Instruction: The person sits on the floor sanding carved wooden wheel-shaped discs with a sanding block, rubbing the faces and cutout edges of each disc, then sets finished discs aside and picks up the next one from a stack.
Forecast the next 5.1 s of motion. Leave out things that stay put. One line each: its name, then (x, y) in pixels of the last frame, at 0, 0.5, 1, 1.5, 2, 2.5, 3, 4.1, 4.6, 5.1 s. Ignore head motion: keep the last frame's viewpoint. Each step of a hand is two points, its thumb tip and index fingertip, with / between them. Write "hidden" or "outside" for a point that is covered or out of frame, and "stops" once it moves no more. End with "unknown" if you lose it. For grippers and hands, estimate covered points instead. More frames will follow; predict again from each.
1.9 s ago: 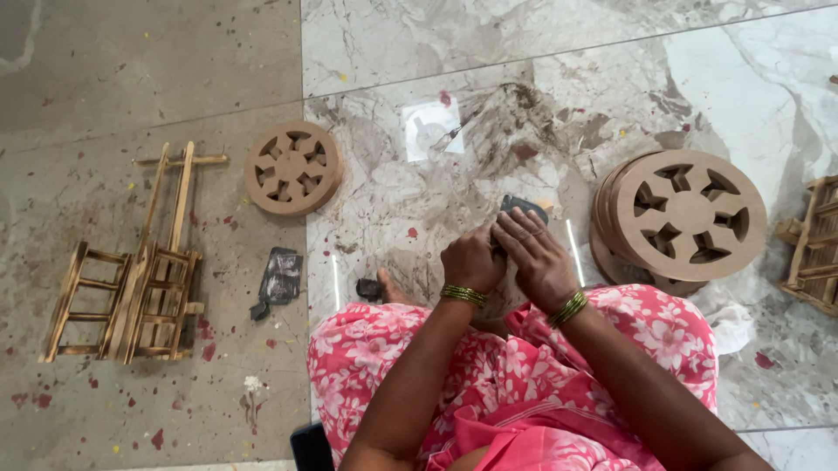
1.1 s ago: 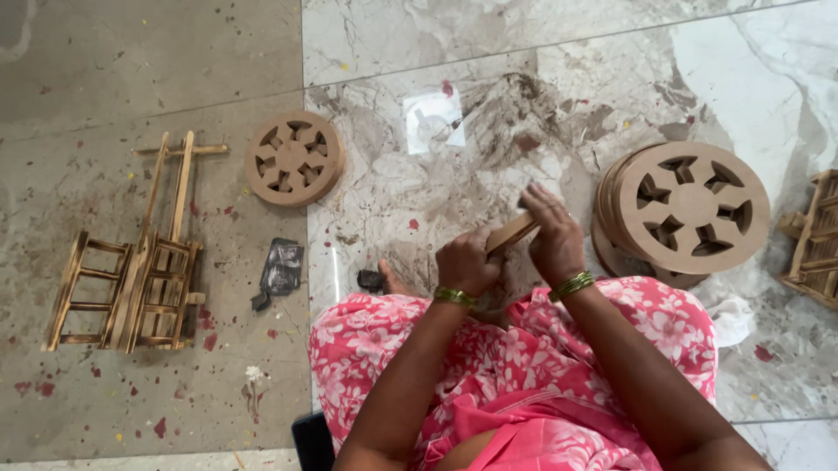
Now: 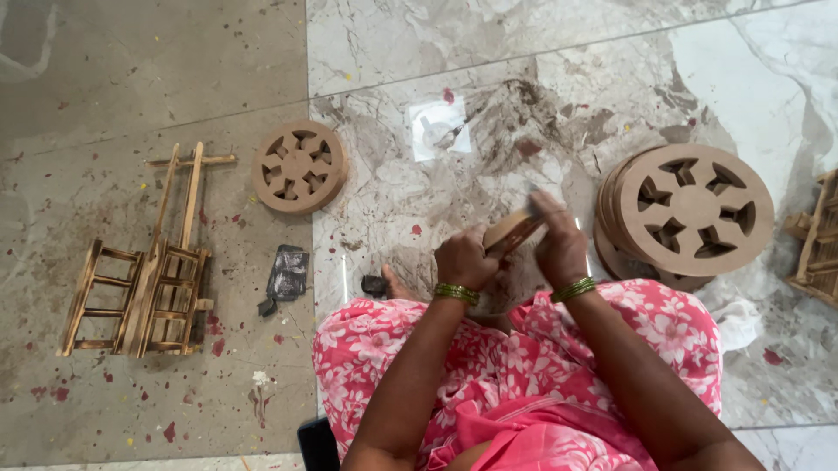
carved wooden wheel disc: (511, 234) (470, 251) (452, 196) (440, 195) (412, 188) (420, 185) (482, 230) (493, 254) stops
dark sandpaper pad: (537, 208) (557, 222) (562, 216) (546, 224) (493, 250) (492, 276) (557, 201) (500, 241) (510, 230) (507, 230)
left hand: (506, 243)/(488, 233) (435, 226)/(439, 223) (443, 221)/(429, 203) (428, 219)/(415, 202) (399, 218)/(388, 203) (409, 218)/(397, 200) (444, 226)/(449, 222) (446, 229)/(460, 230) (447, 229)/(460, 223) (445, 228)/(460, 221)
right hand: (554, 225)/(536, 199) (562, 226)/(558, 211) (570, 224)/(565, 213) (553, 228)/(550, 217) (506, 251)/(504, 244) (503, 270)/(499, 264) (561, 201)/(559, 186) (503, 266)/(505, 243) (513, 257)/(512, 232) (507, 255)/(509, 237)

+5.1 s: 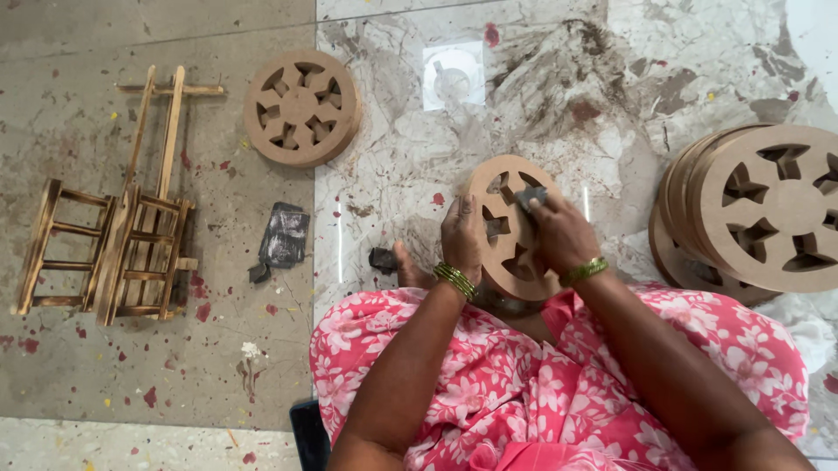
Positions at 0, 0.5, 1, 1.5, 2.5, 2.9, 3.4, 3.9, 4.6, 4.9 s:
carved wooden wheel disc: (513, 226) (506, 208) (523, 219) (524, 219) (532, 214) (524, 211) (524, 222) (525, 228) stops
dark sandpaper pad: (532, 201) (517, 230) (544, 201) (533, 198) (562, 211) (548, 200) (537, 210) (540, 206) (549, 206) (563, 204)
left hand: (465, 195)/(482, 189) (455, 190)/(471, 185) (480, 189)/(489, 179) (476, 193)/(502, 193) (507, 192)/(514, 178) (501, 191)/(506, 176) (494, 185)/(508, 188) (490, 186)/(507, 192) (483, 186)/(502, 192) (481, 184)/(499, 192)
right hand: (528, 230)/(532, 209) (516, 253)/(517, 228) (541, 239)/(540, 201) (525, 228)/(531, 199) (557, 225)/(558, 212) (548, 214)/(545, 191) (537, 240)/(538, 199) (527, 252)/(532, 200) (549, 236)/(547, 204) (565, 220)/(563, 199)

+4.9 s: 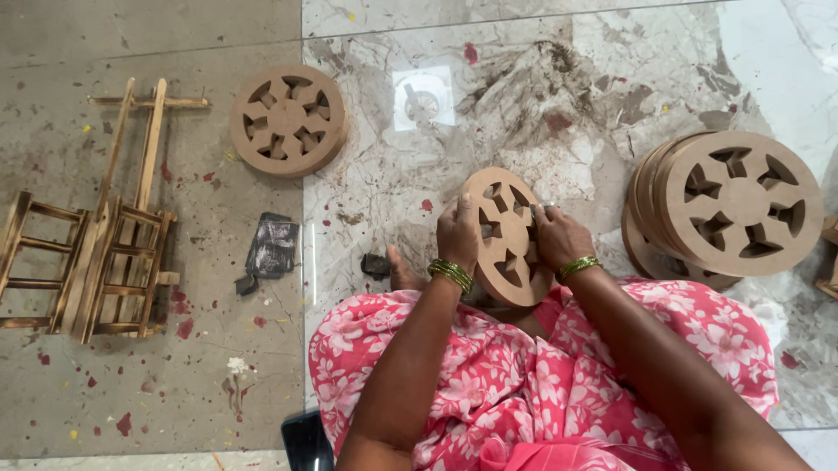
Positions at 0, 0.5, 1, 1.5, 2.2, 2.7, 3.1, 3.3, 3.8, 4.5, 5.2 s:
carved wooden wheel disc: (508, 235) (496, 217) (481, 205) (483, 208) (480, 206) (489, 210) (495, 172) (512, 186) (501, 220) (508, 228) (522, 220)
dark sandpaper pad: (540, 212) (542, 219) (520, 217) (514, 213) (513, 232) (508, 229) (548, 215) (555, 209) (562, 193) (527, 199) (585, 174)
left hand: (464, 194)/(481, 201) (464, 194)/(467, 186) (450, 190)/(451, 179) (454, 198)/(454, 186) (444, 196)/(449, 187) (452, 198)/(458, 187) (498, 212)/(477, 176) (503, 223)/(502, 182) (511, 267)/(524, 261) (462, 236)/(450, 213) (548, 291)/(532, 274)
right hand: (543, 227)/(539, 207) (535, 233)/(534, 224) (516, 234)/(518, 209) (511, 239)/(511, 203) (520, 261)/(508, 227) (502, 253)/(496, 229) (553, 219)/(552, 205) (564, 215)/(564, 204) (567, 198)/(570, 184) (519, 223)/(517, 211) (582, 178)/(586, 165)

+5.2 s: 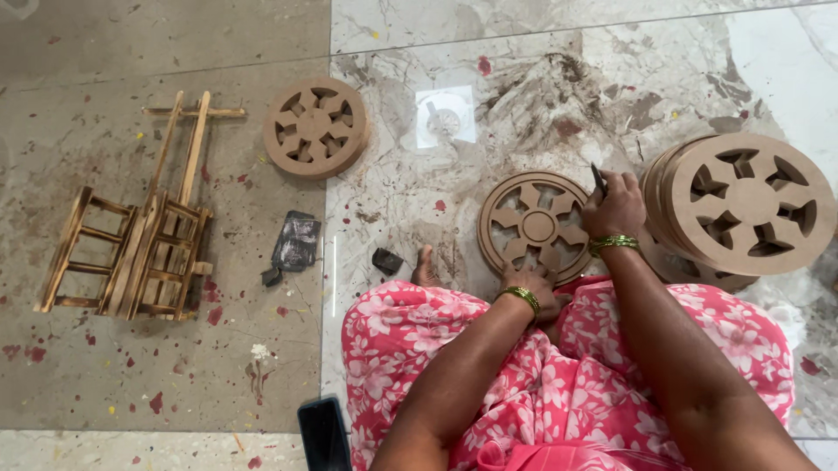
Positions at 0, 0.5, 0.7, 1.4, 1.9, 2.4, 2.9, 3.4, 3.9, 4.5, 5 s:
carved wooden wheel disc: (537, 228) (531, 271) (535, 274) (535, 277) (537, 276) (539, 276) (532, 271) (527, 270) (527, 270) (516, 233) (532, 241)
dark sandpaper pad: (598, 181) (541, 208) (507, 222) (539, 206) (502, 224) (491, 237) (583, 218) (580, 226) (584, 226) (575, 198) (552, 194)
left hand: (563, 298)/(547, 282) (572, 303)/(554, 270) (566, 310)/(552, 280) (557, 309)/(551, 273) (556, 317)/(547, 293) (561, 316)/(543, 299) (489, 221)/(487, 218) (505, 245)/(471, 225) (498, 244)/(477, 235) (497, 212)/(484, 185) (520, 227)/(518, 206)
right hand: (596, 185)/(600, 172) (533, 234)/(538, 219) (515, 245)/(508, 232) (529, 226)/(527, 222) (507, 243)/(499, 236) (502, 250)/(487, 244) (586, 229)/(584, 219) (578, 244)/(589, 227) (589, 233)/(595, 220) (583, 197)/(572, 181) (556, 210)/(547, 197)

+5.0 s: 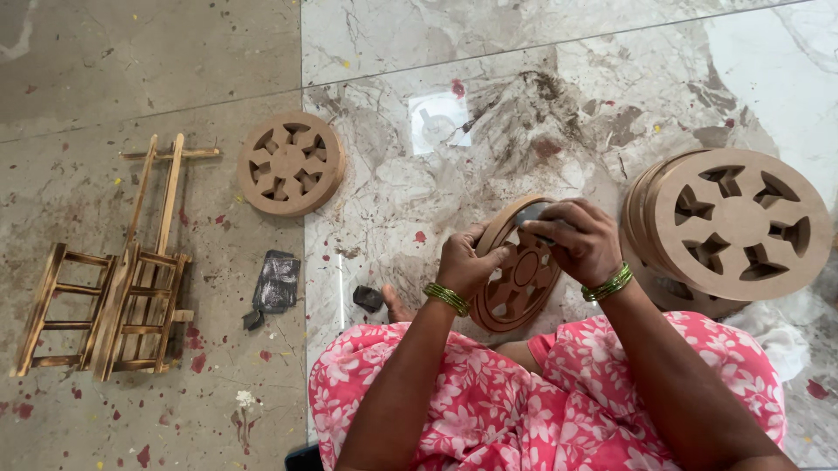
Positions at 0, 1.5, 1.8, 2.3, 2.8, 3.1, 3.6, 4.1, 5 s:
carved wooden wheel disc: (520, 264) (499, 218) (497, 220) (495, 220) (495, 223) (499, 223) (498, 224) (511, 230) (524, 276)
dark sandpaper pad: (534, 218) (530, 250) (507, 270) (514, 280) (549, 247) (519, 289) (524, 288) (518, 264) (497, 283)
left hand: (507, 250)/(504, 228) (465, 204)/(464, 187) (455, 204)/(460, 189) (449, 200)/(453, 188) (445, 197)/(453, 190) (452, 199)/(458, 189) (448, 200)/(452, 192) (466, 199)/(481, 197) (494, 218)/(508, 229)
right hand: (541, 234)/(529, 222) (524, 243)/(526, 235) (498, 270)/(495, 260) (521, 281)/(513, 276) (549, 246)/(545, 246) (513, 276)/(513, 270) (530, 293)/(522, 289) (517, 267)/(509, 260) (504, 299)/(482, 286)

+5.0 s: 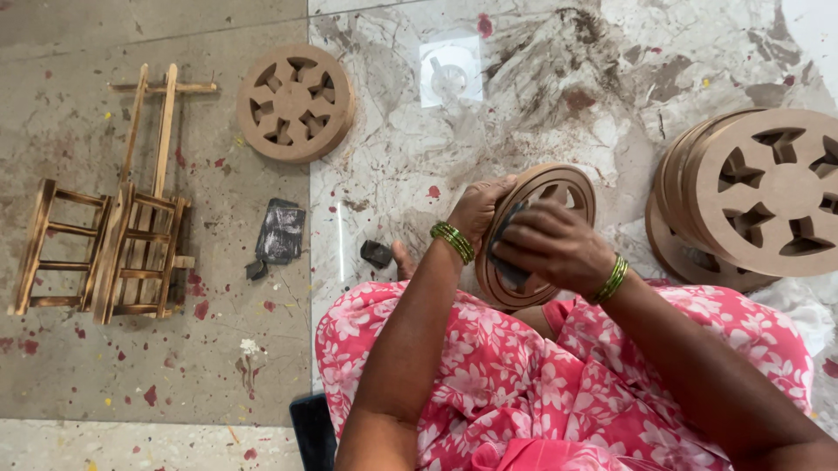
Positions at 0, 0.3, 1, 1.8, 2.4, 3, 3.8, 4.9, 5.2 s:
carved wooden wheel disc: (537, 238) (538, 236) (535, 237) (536, 217) (531, 236) (533, 231) (528, 233) (528, 204) (529, 211)
dark sandpaper pad: (511, 245) (511, 248) (550, 194) (597, 167) (549, 180) (549, 180) (541, 187) (611, 172) (526, 175)
left hand: (510, 176)/(525, 188) (514, 176)/(530, 182) (513, 178)/(529, 185) (517, 185)/(521, 171) (517, 204)/(508, 180) (518, 198)/(509, 176) (510, 203)/(502, 180) (507, 175)/(501, 160) (493, 168)/(508, 179)
right hand: (516, 261)/(494, 247) (503, 258)/(491, 248) (540, 210)/(539, 191) (590, 163)/(590, 153) (559, 172)/(556, 165) (554, 179)/(551, 167) (554, 181)/(546, 173) (612, 172)/(616, 164) (530, 203)/(526, 170)

